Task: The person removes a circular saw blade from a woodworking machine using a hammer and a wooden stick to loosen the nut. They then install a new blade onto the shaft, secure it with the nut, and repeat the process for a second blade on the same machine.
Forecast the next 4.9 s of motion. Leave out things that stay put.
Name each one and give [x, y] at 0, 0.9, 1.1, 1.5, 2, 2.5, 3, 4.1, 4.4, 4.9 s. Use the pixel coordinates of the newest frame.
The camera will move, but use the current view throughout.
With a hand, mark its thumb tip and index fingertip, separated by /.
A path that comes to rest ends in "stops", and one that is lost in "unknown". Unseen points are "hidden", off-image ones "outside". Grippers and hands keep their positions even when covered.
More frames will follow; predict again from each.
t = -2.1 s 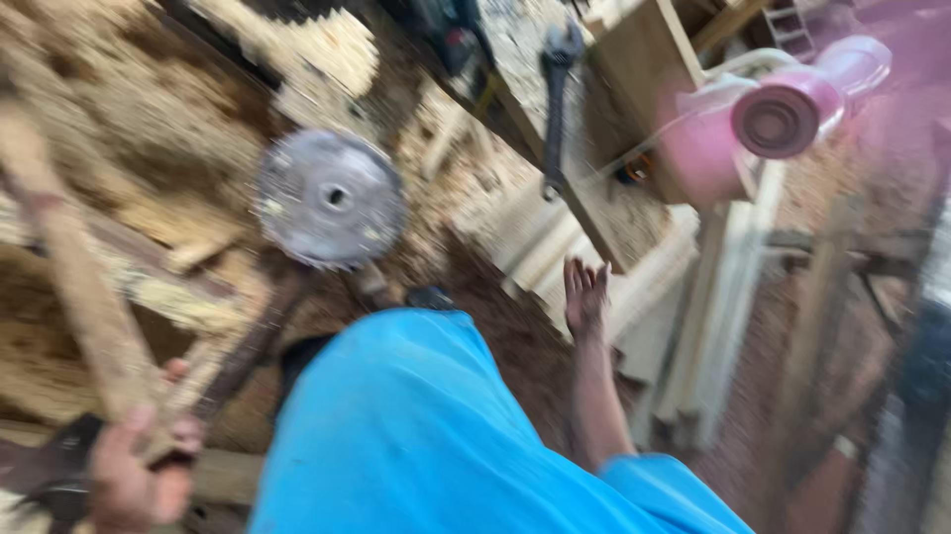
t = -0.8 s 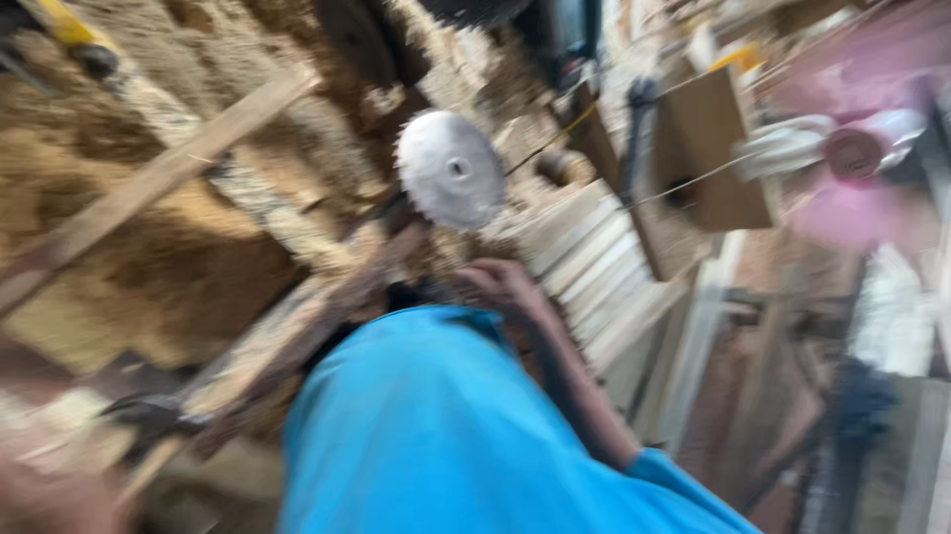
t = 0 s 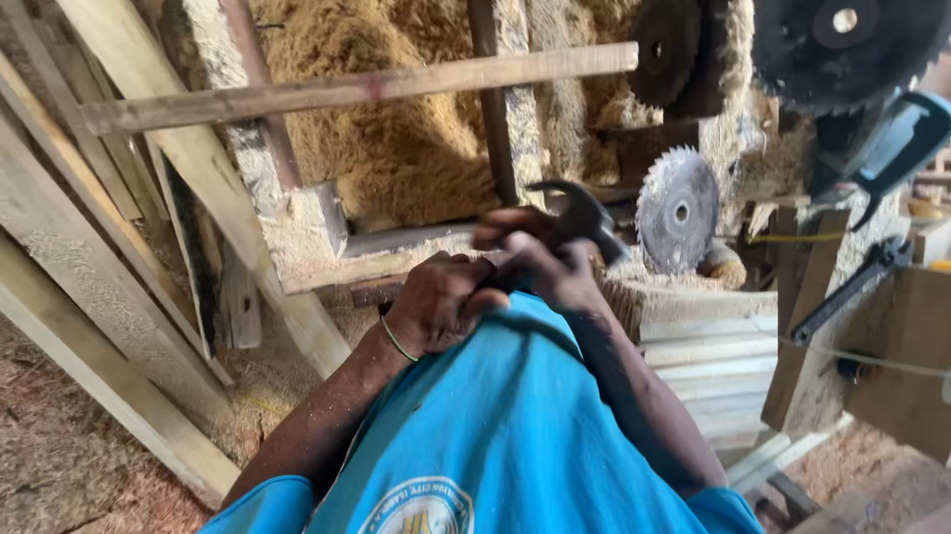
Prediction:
long wooden stick: [364, 88] [353, 68] [351, 45] [360, 67] stops
claw hammer: [550, 240] [561, 233] [564, 231] [544, 220] [549, 212] [568, 104] [532, 58] [519, 108] [554, 58] [526, 74]
left hand: [505, 297]/[493, 281] [384, 77]/[385, 40] [384, 58]/[379, 13] outside outside outside outside outside outside outside
right hand: [519, 235]/[499, 218] [544, 233]/[558, 228] [545, 231]/[558, 229] [528, 216]/[543, 215] [530, 208]/[539, 204] [544, 87]/[559, 68] [503, 58]/[519, 14] [497, 113]/[510, 81] [532, 34]/[540, 47] [501, 52]/[514, 43]

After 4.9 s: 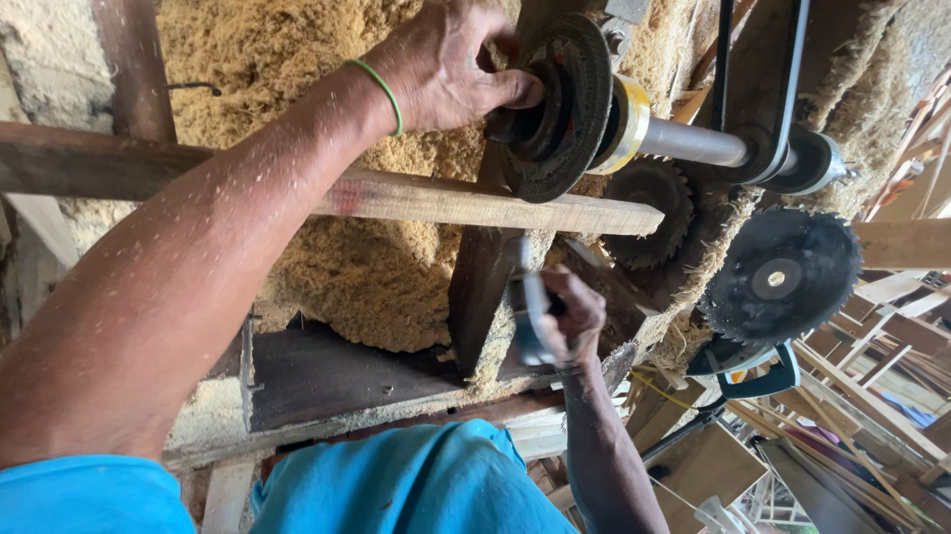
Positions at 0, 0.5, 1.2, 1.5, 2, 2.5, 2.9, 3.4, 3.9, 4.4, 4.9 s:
claw hammer: [538, 309] [496, 286] [509, 311] [523, 309] [560, 263] [518, 280] [505, 310] [598, 296] [600, 282] [504, 281] [493, 298]
left hand: [548, 94]/[522, 51] [494, 101]/[519, 86] [518, 73]/[488, 67] [531, 108]/[522, 73] [525, 143]/[520, 68] [541, 100]/[505, 89] [508, 99]/[479, 77] [524, 137]/[515, 86] [528, 141]/[516, 86] [527, 141]/[511, 92] [524, 90]/[515, 67]
right hand: [527, 308]/[539, 272] [460, 302]/[490, 269] [481, 323]/[511, 296] [498, 322]/[532, 292] [529, 276]/[560, 253] [491, 296]/[521, 264] [482, 326]/[508, 296] [598, 295]/[578, 274] [610, 283]/[582, 262] [477, 301]/[505, 274] [464, 313]/[492, 282]

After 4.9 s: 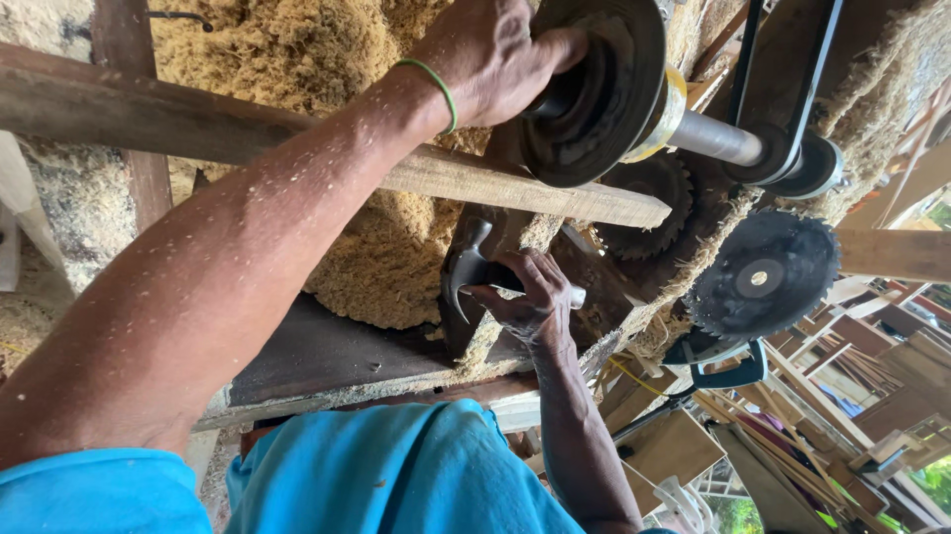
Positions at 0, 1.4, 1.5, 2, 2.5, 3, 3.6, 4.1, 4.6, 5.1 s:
claw hammer: [493, 276] [482, 260] [479, 262] [549, 269] [510, 265] [548, 272] [536, 286] [498, 296] [524, 291] [559, 270]
dark abrasive disc with its nut and shaft: [591, 86] [599, 86] [598, 88] [596, 86] [595, 83] [598, 85] [592, 77] [594, 78] [592, 76] [612, 94]
left hand: [550, 55]/[542, 28] [561, 40]/[519, 65] [586, 90]/[548, 47] [569, 120]/[565, 37] [568, 121]/[561, 38] [562, 79]/[518, 72] [523, 69]/[568, 29] [582, 57]/[513, 101] [548, 78]/[549, 46] [533, 107]/[550, 61]
right hand: [463, 289]/[494, 258] [448, 277]/[480, 242] [449, 278]/[482, 242] [525, 280]/[554, 246] [483, 281]/[520, 247] [521, 279]/[560, 251] [506, 298]/[541, 268] [467, 314]/[500, 281] [498, 307]/[533, 273] [530, 283]/[570, 253]

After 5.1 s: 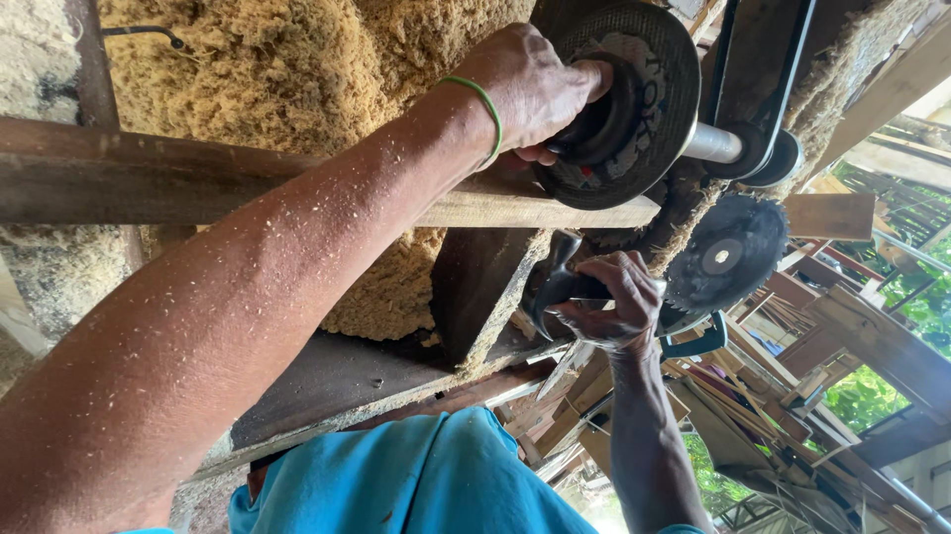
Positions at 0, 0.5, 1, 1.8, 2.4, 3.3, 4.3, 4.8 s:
claw hammer: [574, 286] [580, 279] [543, 277] [528, 295] [552, 295] [579, 277] [545, 270] [518, 312]
left hand: [535, 118]/[551, 71] [530, 109]/[560, 57] [571, 100]/[590, 75] [611, 78]/[548, 77] [572, 125]/[565, 95] [603, 81]/[576, 94] [577, 106]/[598, 67] [582, 114]/[581, 56]
right hand: [546, 301]/[583, 269] [549, 299]/[585, 260] [515, 298]/[550, 262] [502, 312]/[530, 281] [523, 310]/[560, 277] [555, 285]/[589, 255] [519, 286]/[554, 255] [497, 330]/[524, 299]

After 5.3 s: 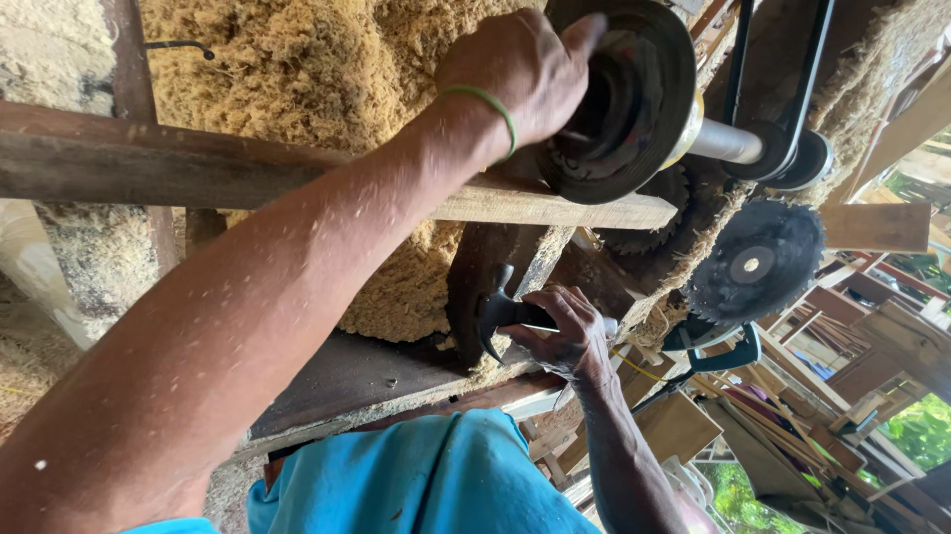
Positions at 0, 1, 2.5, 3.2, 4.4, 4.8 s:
long wooden stick: [334, 178] [334, 178] [334, 178] [380, 256] [472, 217] [473, 203]
claw hammer: [523, 314] [627, 191] [619, 171] [493, 392] [542, 361] [613, 347]
dark abrasive disc with its nut and shaft: [615, 101] [616, 108] [619, 108] [615, 133] stops
left hand: [582, 49]/[533, 54] [562, 129]/[553, 69] [545, 123]/[541, 76] [406, 264]/[389, 211] [455, 224]/[461, 186] [455, 216]/[450, 182]
right hand: [501, 334]/[528, 300] [585, 254]/[579, 240] [572, 243]/[551, 244] [491, 421]/[497, 410] [533, 397]/[527, 386] [593, 384]/[577, 370]

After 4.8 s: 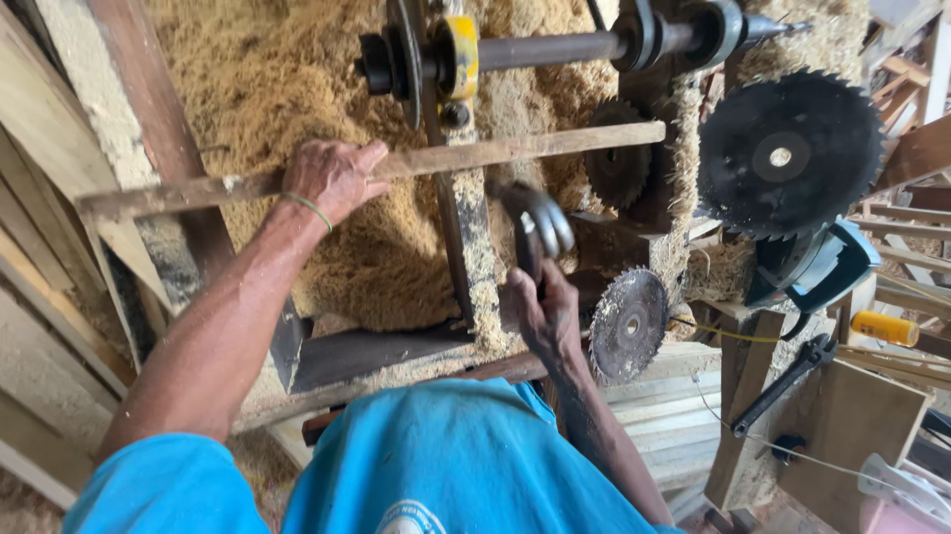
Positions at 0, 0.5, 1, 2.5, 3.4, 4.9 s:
long wooden stick: [379, 168] [374, 172] [371, 168] [366, 165] [396, 165] [358, 173]
claw hammer: [530, 237] [531, 209] [561, 210] [575, 213] [563, 207] [161, 191]
left hand: [385, 190]/[369, 165] [386, 191]/[371, 165] [389, 191]/[374, 162] [385, 185]/[369, 161] [389, 171]/[375, 171] [313, 150]/[306, 153]
right hand: [516, 273]/[517, 276] [516, 254]/[515, 270] [533, 253]/[523, 261] [534, 243]/[519, 254] [521, 231]/[514, 240] [193, 205]/[215, 181]

